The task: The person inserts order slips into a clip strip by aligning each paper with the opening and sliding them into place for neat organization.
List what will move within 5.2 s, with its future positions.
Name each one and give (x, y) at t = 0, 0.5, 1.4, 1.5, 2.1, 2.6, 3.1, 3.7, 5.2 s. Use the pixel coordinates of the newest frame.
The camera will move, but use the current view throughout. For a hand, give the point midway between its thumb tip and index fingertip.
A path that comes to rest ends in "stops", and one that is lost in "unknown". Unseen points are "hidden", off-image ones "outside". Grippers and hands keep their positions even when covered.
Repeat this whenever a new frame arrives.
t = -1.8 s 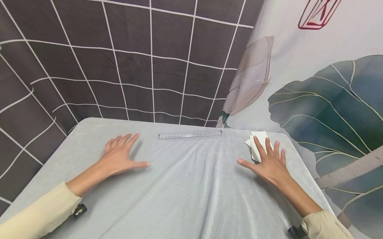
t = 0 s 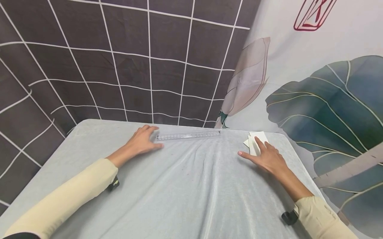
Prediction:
white paper order slip: (254, 146) (254, 146) (255, 145) (254, 145) (254, 146) (253, 145) (251, 142) (243, 140) (233, 142)
right hand: (253, 145) (254, 147) (260, 147) (260, 147) (265, 142) (265, 142) (262, 139) (254, 138) (240, 140)

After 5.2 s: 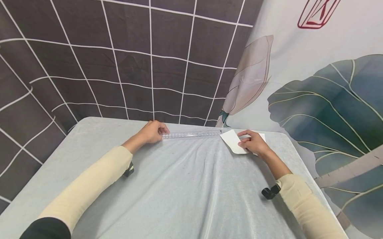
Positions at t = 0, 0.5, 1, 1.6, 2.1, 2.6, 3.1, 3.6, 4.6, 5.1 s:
white paper order slip: (234, 141) (232, 142) (230, 142) (228, 143) (226, 143) (224, 143) (222, 143) (219, 143) (214, 143) (212, 144)
right hand: (242, 140) (239, 140) (237, 140) (236, 141) (233, 141) (231, 141) (229, 141) (227, 141) (221, 141) (219, 141)

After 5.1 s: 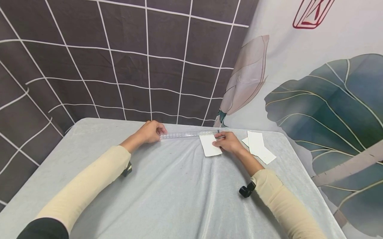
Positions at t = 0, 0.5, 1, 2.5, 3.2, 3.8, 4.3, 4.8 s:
white paper order slip: (210, 144) (209, 144) (208, 144) (199, 145) (196, 144) (193, 145) (191, 145) (189, 146)
right hand: (217, 141) (216, 141) (214, 141) (206, 140) (204, 140) (201, 141) (199, 141) (196, 141)

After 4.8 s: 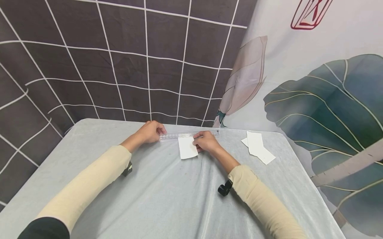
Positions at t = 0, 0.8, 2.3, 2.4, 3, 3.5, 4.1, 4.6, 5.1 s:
white paper order slip: (188, 146) (183, 147) (174, 147) stops
right hand: (195, 141) (191, 142) (182, 143) (182, 143) (180, 143) (182, 144) (188, 143) (194, 143) (199, 143)

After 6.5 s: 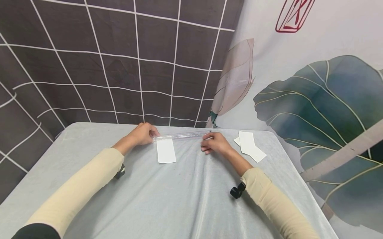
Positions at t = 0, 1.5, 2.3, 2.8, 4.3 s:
right hand: (204, 141) (228, 137) (238, 136) (243, 137) (252, 140)

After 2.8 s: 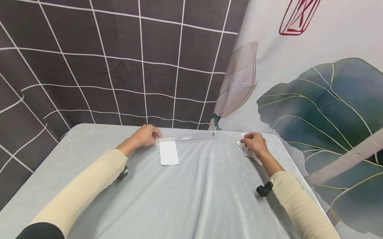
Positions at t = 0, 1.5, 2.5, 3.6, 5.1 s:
white paper order slip: (247, 145) (247, 144) (246, 142) (243, 141) (232, 143)
right hand: (246, 140) (255, 142) (255, 137) (252, 135) (239, 137)

